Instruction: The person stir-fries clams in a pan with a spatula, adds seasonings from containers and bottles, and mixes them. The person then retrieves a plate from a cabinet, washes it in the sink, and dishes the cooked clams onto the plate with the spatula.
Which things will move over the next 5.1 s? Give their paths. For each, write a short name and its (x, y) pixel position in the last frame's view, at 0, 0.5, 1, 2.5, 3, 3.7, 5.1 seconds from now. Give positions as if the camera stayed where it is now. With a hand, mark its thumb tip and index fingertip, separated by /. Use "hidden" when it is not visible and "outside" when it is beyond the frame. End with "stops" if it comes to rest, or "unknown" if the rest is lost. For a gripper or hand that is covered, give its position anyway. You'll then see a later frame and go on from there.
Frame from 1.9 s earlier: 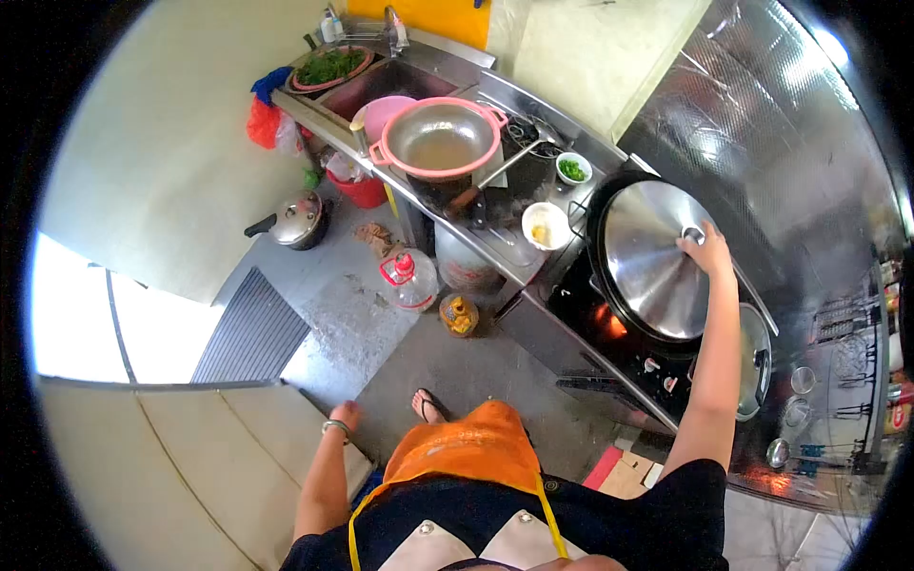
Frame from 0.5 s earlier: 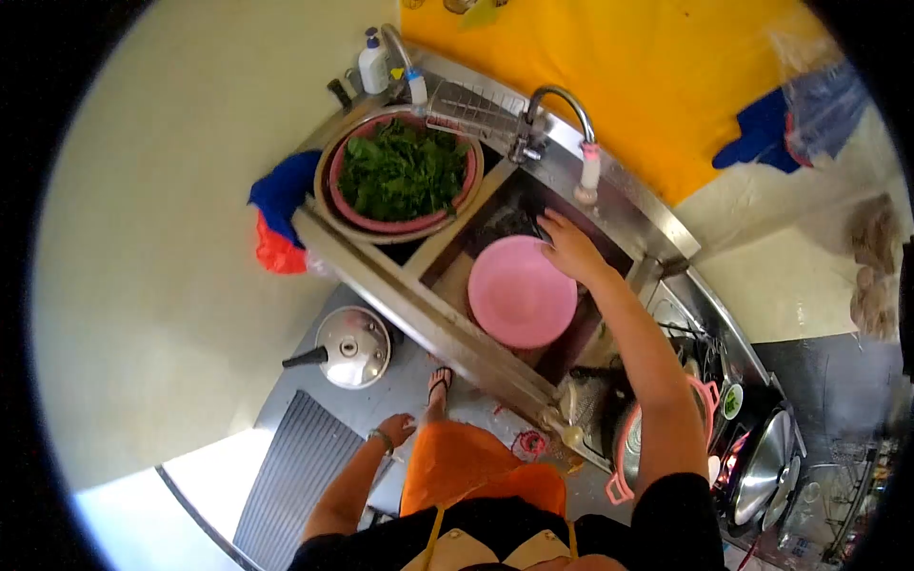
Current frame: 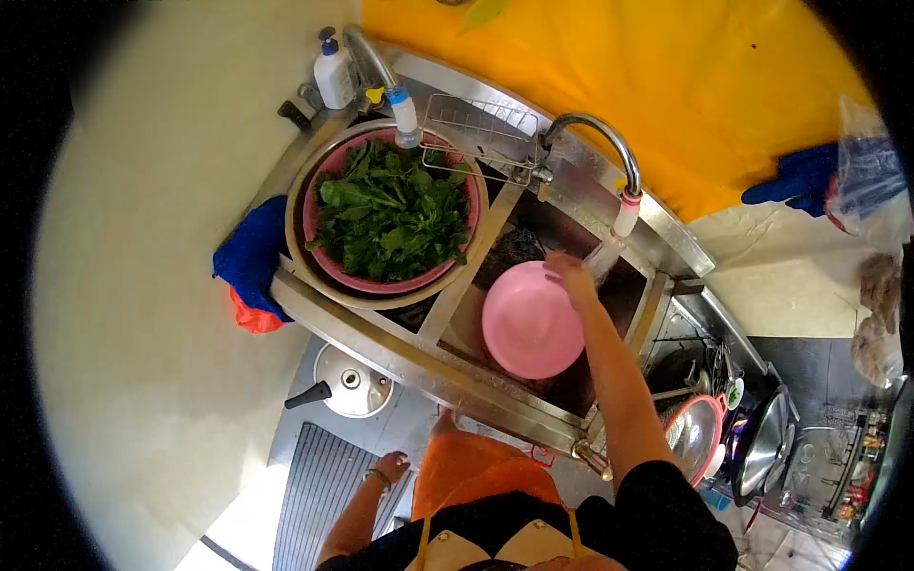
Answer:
pink-rimmed steel colander: (691, 440) (691, 440) (691, 440) (686, 349) (563, 324) (565, 335) (565, 335)
white bowl with ginger and garlic: (715, 460) (715, 460) (715, 460) (715, 460) (715, 460) (715, 462) (694, 328)
left hand: (408, 463)/(404, 456) (499, 376)/(504, 374) (586, 206)/(588, 208) (460, 373)/(465, 364) (494, 374)/(496, 365) (609, 483)/(613, 473) (562, 473)/(566, 469)
right hand: (557, 257)/(557, 250) (604, 229)/(593, 228) (670, 364)/(679, 349) (664, 395)/(666, 384) (562, 379)/(560, 357) (707, 472)/(701, 466) (693, 476)/(702, 477)

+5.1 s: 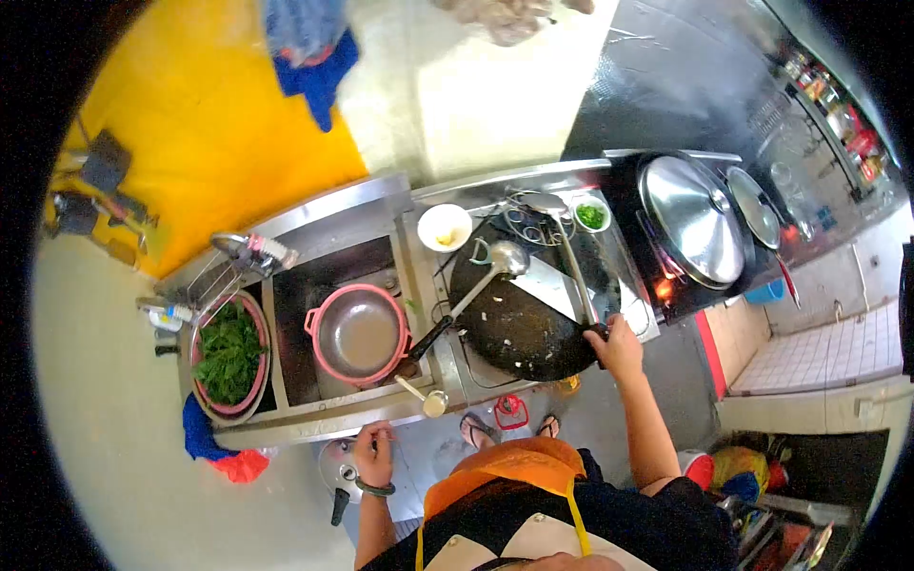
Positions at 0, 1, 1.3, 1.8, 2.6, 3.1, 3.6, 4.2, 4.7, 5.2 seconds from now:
long steel spatula with wooden handle: (574, 267) (744, 321) (775, 343) (794, 335) (806, 283) (808, 283) (811, 291) (806, 263) (776, 231) (804, 231)
glass pan lid with black handle: (754, 207) (754, 207) (754, 207) (757, 210) (785, 161) (592, 274) (544, 268) (553, 267) stops
left hand: (384, 432)/(386, 426) (744, 315)/(753, 301) (788, 300)/(791, 291) (789, 221)/(785, 220) (816, 191)/(811, 189) (628, 267)/(620, 273) (558, 266)/(550, 270) (663, 372)/(657, 371) (793, 294)/(789, 292) (793, 285)/(792, 287)
right hand: (590, 329)/(608, 319) (741, 389)/(740, 390) (760, 395)/(758, 401) (781, 375)/(779, 382) (796, 343)/(796, 341) (796, 340)/(795, 342) (803, 346)/(801, 350) (827, 286)/(825, 278) (799, 262)/(797, 252) (837, 230)/(834, 226)

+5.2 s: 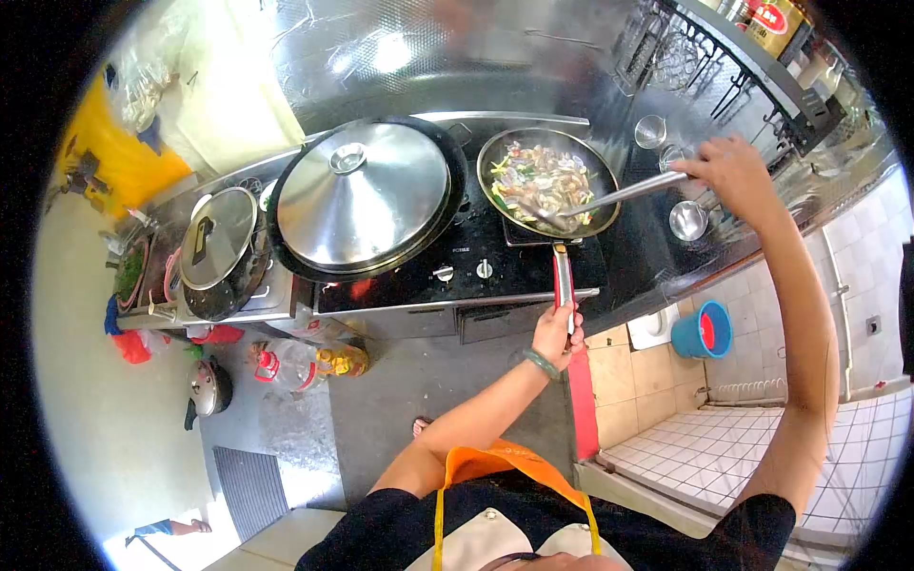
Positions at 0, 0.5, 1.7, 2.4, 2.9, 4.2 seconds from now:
long steel spatula with wooden handle: (614, 197) (569, 171) (600, 188) (615, 166) (603, 155) (598, 213)
left hand: (570, 303)/(573, 308) (568, 302)/(573, 307) (569, 303)/(571, 310) (570, 302)/(572, 309) (569, 303)/(572, 311) (487, 345)/(505, 353)
right hand: (697, 180)/(679, 167) (643, 165)/(629, 148) (681, 209)/(671, 187) (684, 168)/(689, 162) (658, 119)/(658, 120) (637, 248)/(642, 249)

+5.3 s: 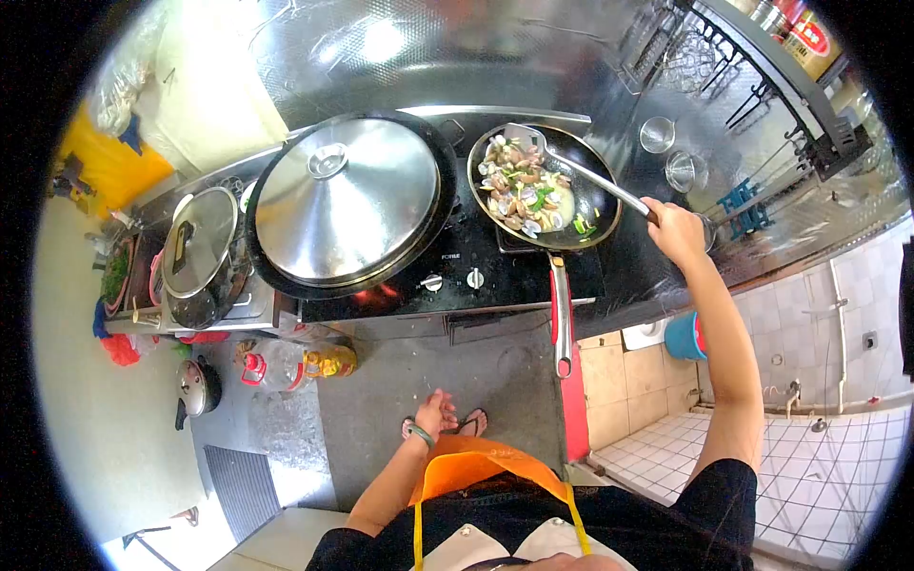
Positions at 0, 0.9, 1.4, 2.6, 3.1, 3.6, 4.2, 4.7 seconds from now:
long steel spatula with wooden handle: (588, 174) (616, 216) (594, 207) (610, 229) (638, 230) stops
clear plastic jar of white seasoning: hidden hidden hidden outside outside outside outside (462, 269)
left hand: (438, 390)/(449, 397) (438, 392)/(443, 396) (446, 400)/(445, 400) (420, 394)/(420, 391) (404, 393)/(401, 393) (399, 432)/(395, 435) (407, 409)/(404, 407) (479, 324)/(354, 274)
right hand: (654, 224)/(646, 202) (669, 291)/(666, 259) (648, 275)/(638, 250) (655, 283)/(658, 261) unknown

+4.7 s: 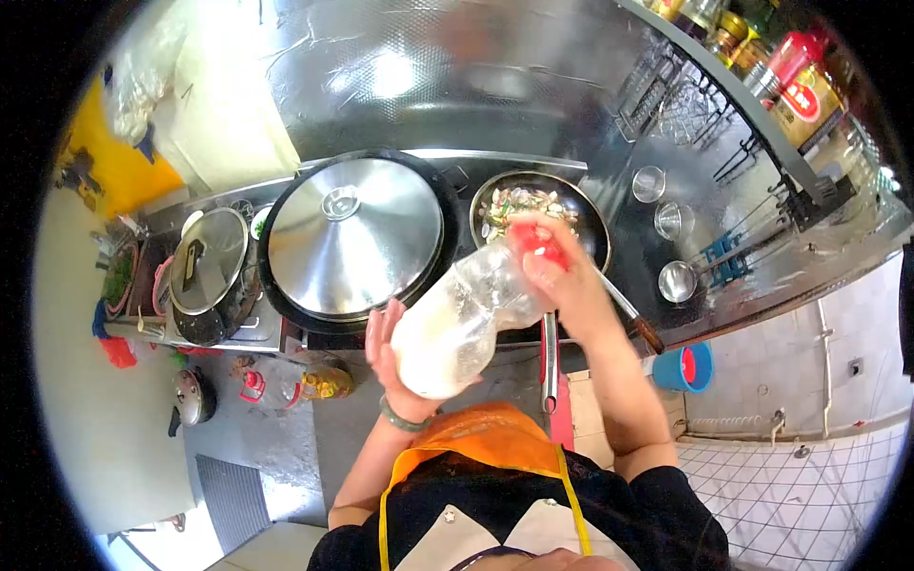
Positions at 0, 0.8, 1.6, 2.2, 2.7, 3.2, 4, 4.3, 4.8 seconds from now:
clear plastic jar of white seasoning: (464, 317) (449, 346) (438, 347) (446, 345) (449, 352) (442, 349) (446, 369) (448, 351) (499, 309)
red jar lid: (540, 248) (521, 327) (512, 332) (521, 331) (517, 337) (516, 333) (566, 211) (576, 212) (538, 267)
left hand: (480, 371)/(383, 332) (448, 368)/(409, 330) (443, 366)/(400, 327) (437, 372)/(394, 330) (434, 376)/(391, 334) (424, 372)/(382, 335) (413, 391)/(413, 365) (415, 373)/(422, 353) (470, 320)/(484, 308)
right hand: (523, 261)/(521, 220) (539, 308)/(519, 290) (523, 308)/(496, 302) (532, 307)/(500, 301) (526, 312)/(493, 307) (528, 308)/(495, 306) (576, 186)/(562, 193) (601, 187)/(572, 188) (522, 291)/(519, 241)

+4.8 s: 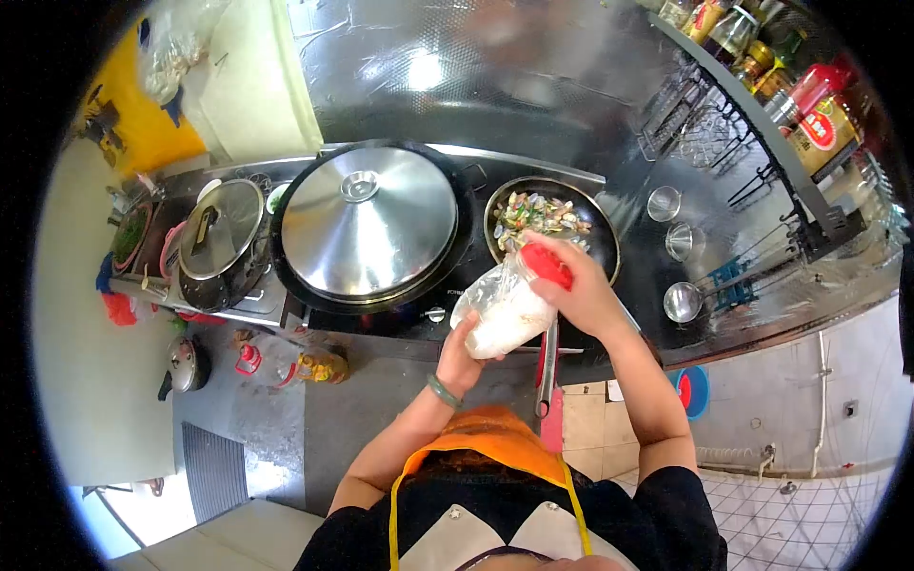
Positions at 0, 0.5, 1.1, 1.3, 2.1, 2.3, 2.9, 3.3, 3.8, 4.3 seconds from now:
clear plastic jar of white seasoning: (503, 307) (511, 296) (545, 288) (554, 263) (588, 275) (621, 206) (743, 29) (760, 58) stops
red jar lid: (547, 266) (580, 216) (597, 253) (624, 224) (633, 206) (671, 133) (776, 4) (790, 37) stops
slim seasoning bottle with yellow label: (703, 19) (703, 19) (703, 19) (703, 19) (703, 19) (703, 19) (703, 19) (703, 19) (704, 2) outside
left hand: (473, 314)/(489, 304) (471, 306)/(494, 299) (506, 290)/(524, 276) (539, 298)/(501, 256) (586, 290)/(587, 224) (620, 218)/(622, 163) (755, 26)/(743, 23) (763, 49)/(730, 22) (704, 21)/(684, 10) outside
right hand: (528, 287)/(531, 238) (566, 230)/(572, 206) (581, 276)/(581, 215) (604, 236)/(615, 193) (607, 226)/(628, 160) (670, 188)/(723, 117) (669, 399)/(677, 378) (638, 403)/(640, 387) (636, 401)/(648, 384) (645, 385)/(640, 378)

